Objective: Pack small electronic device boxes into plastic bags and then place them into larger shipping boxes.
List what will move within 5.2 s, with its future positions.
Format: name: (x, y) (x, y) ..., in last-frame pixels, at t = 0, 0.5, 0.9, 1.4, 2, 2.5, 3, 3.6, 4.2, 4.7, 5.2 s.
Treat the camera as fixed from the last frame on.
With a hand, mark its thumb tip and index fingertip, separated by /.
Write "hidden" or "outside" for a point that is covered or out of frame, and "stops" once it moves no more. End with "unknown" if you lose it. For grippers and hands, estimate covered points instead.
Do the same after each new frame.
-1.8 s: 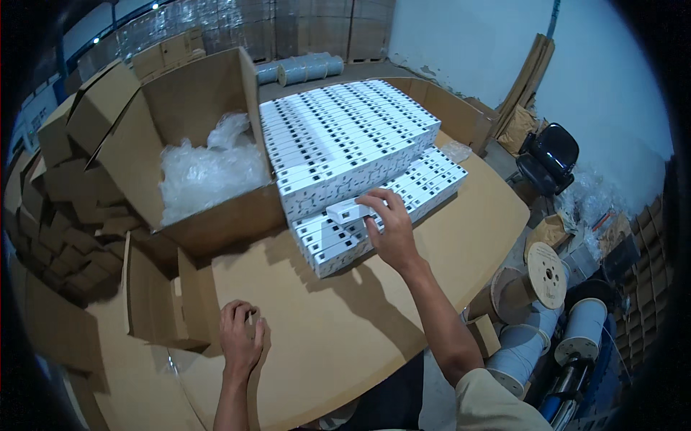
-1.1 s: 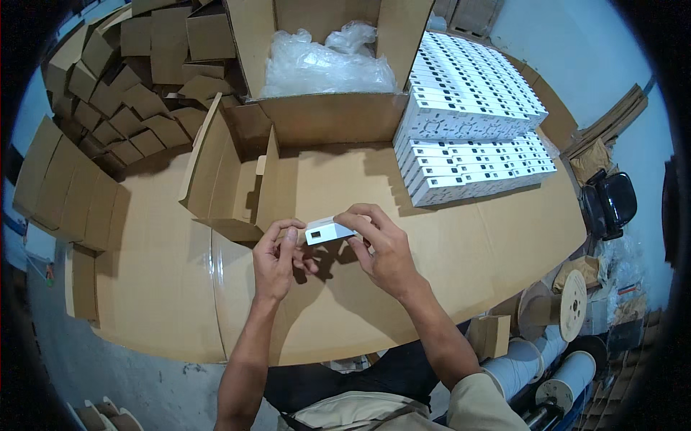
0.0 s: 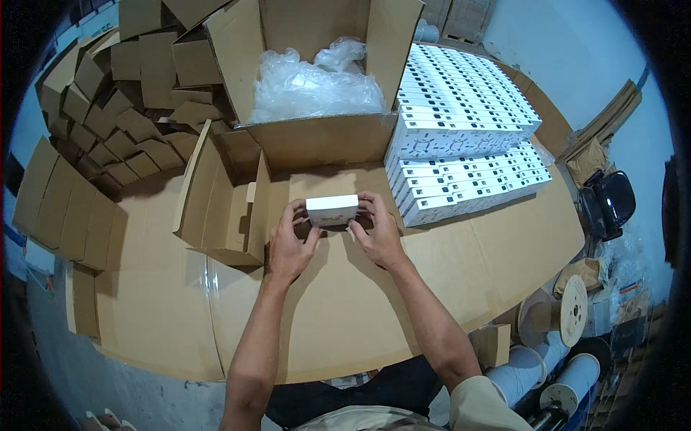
clear plastic bag: hidden hidden hidden hidden (294, 52) (297, 18) (355, 140) (330, 285) (331, 276) (341, 283) (341, 271)
left hand: (315, 227)/(304, 204) (312, 91)/(308, 84) (279, 47)/(278, 41) (274, 61)/(275, 54) (279, 49)/(277, 39) (285, 10)/(278, 7) (328, 115)/(315, 109) (313, 268)/(300, 268) (326, 289)/(319, 275) (316, 301)/(311, 283) (300, 300)/(294, 295)
right hand: (351, 224)/(359, 195) (374, 239)/(375, 210) (372, 244)/(372, 218) (371, 242)/(371, 218) (370, 242)/(370, 219) (368, 241)/(370, 219) (375, 235)/(381, 224) (357, 291)/(357, 285) (359, 287)/(367, 277) (366, 259)/(356, 261) (379, 254)/(371, 255)

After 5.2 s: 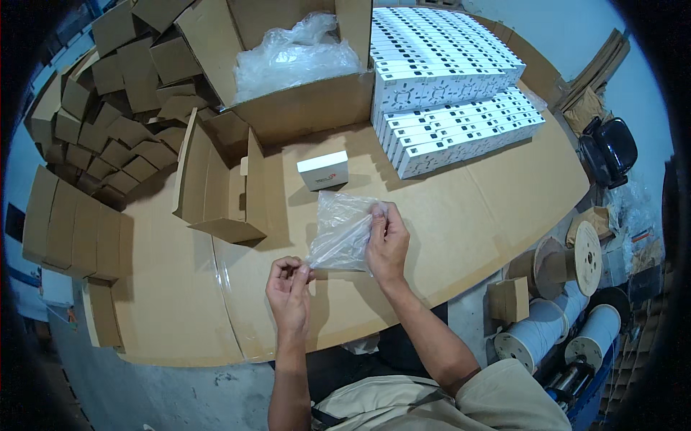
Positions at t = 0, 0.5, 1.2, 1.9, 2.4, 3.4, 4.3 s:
left hand: (307, 267)/(300, 263) (315, 221)/(318, 231) (303, 218)/(307, 226) (297, 215)/(297, 216) (312, 216)/(310, 214) (340, 230)/(326, 214) (341, 229)/(324, 212)
right hand: (378, 209)/(371, 212) (352, 222)/(361, 208) (355, 214)/(357, 217) (358, 216)/(358, 221) (361, 206)/(353, 201) (369, 178)/(370, 171) (339, 212)/(337, 202)

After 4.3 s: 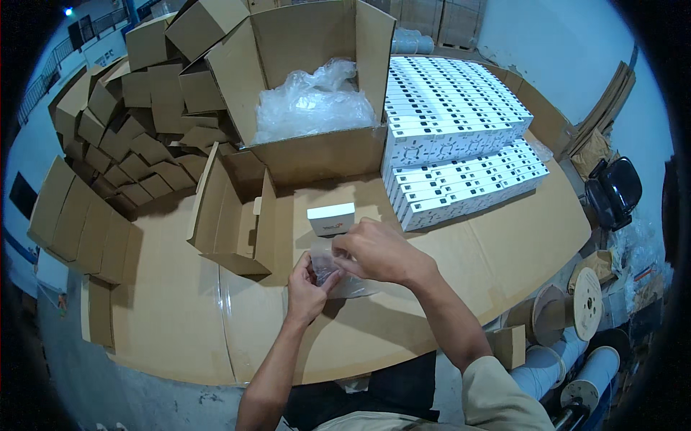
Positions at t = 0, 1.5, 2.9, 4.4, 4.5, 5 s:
small white electronic device box: (331, 219) (331, 219) (344, 228) (343, 246) stops
clear plastic bag: (336, 270) (336, 261) (339, 262) (342, 242) (341, 239) (342, 246)
left hand: (343, 274)/(329, 257) (344, 286)/(326, 262) (344, 282)/(325, 258) (325, 235)/(327, 230) (324, 232)/(326, 226) (313, 230)/(326, 231)
right hand: (342, 259)/(342, 249) (355, 224)/(349, 209) (372, 215)/(378, 210) (361, 227)/(358, 229) stops

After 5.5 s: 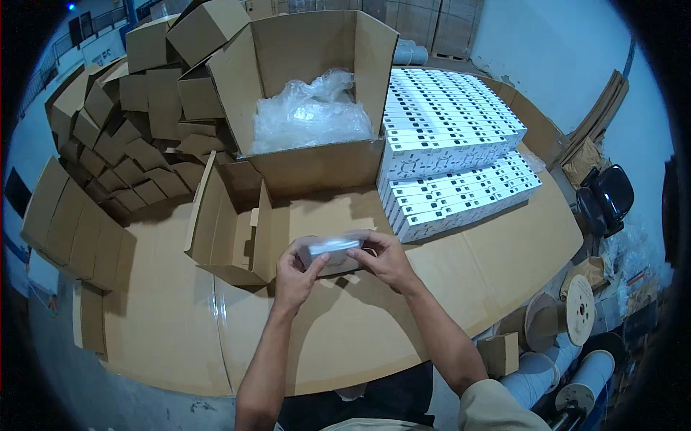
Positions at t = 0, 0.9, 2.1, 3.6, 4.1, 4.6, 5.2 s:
small white electronic device box: (335, 255) (336, 264) (339, 264) (338, 258) (258, 172) (249, 173) (243, 186)
clear plastic bag: (333, 253) (333, 262) (334, 263) (333, 258) (255, 172) (247, 172) (241, 186)
left hand: (327, 254)/(321, 242) (320, 252)/(314, 255) (321, 254)/(308, 247) (332, 287)/(306, 256) (332, 337)/(312, 306) stops
right hand: (350, 255)/(345, 238) (351, 255)/(360, 256) (355, 264)/(348, 250) (361, 261)/(352, 242) (283, 183)/(282, 161) (271, 175)/(269, 161) (262, 181)/(253, 175)

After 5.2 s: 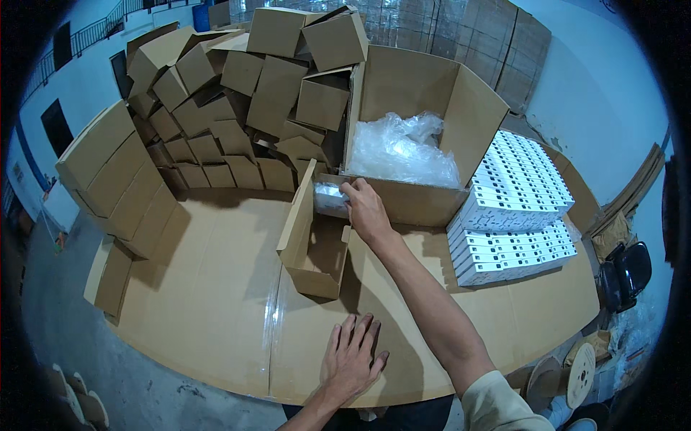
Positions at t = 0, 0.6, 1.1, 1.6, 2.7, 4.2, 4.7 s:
small white electronic device box: hidden hidden hidden hidden (549, 221) (437, 276) (417, 260)
left hand: (386, 354)/(375, 324) (384, 355)/(371, 326) (379, 355)/(368, 324) (384, 316)/(381, 286) (379, 289)/(379, 266) (393, 279)/(395, 267) (386, 271)/(388, 266)
right hand: (351, 200)/(344, 192) (342, 209)/(344, 205) (366, 225)/(371, 209) (482, 238)/(488, 222) (548, 228)/(554, 214) (439, 286)/(443, 269) (423, 279)/(424, 271)

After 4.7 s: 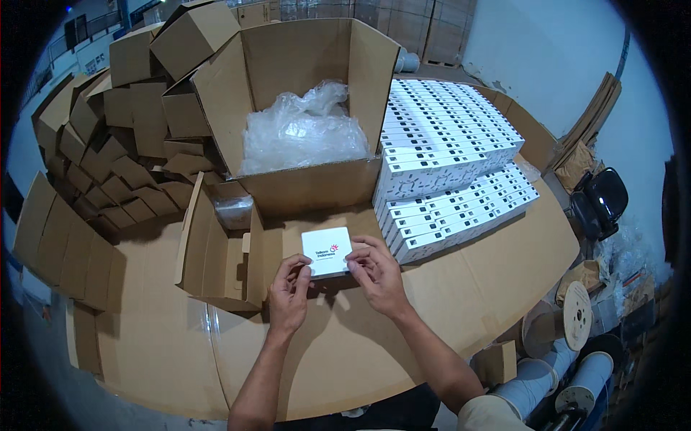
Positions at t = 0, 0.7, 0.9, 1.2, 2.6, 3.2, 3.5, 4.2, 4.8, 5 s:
clear plastic bag: hidden hidden hidden hidden (281, 92) (291, 55) (331, 177) (328, 294) (326, 300) (331, 302)
left hand: (307, 267)/(309, 261) (313, 270)/(302, 251) (313, 271)/(302, 250) (321, 272)/(296, 244) (282, 98)/(276, 97) (287, 63)/(285, 57) (314, 187)/(308, 169) (298, 293)/(306, 289) (288, 297)/(294, 296) (277, 304)/(278, 303)
right hand: (351, 267)/(350, 258) (349, 263)/(353, 246) (349, 262)/(355, 246) (353, 267)/(359, 243) (363, 268)/(364, 254) (363, 267)/(363, 254) (368, 265)/(369, 257) (353, 292)/(352, 277) (357, 284)/(354, 287) (366, 278)/(362, 283)

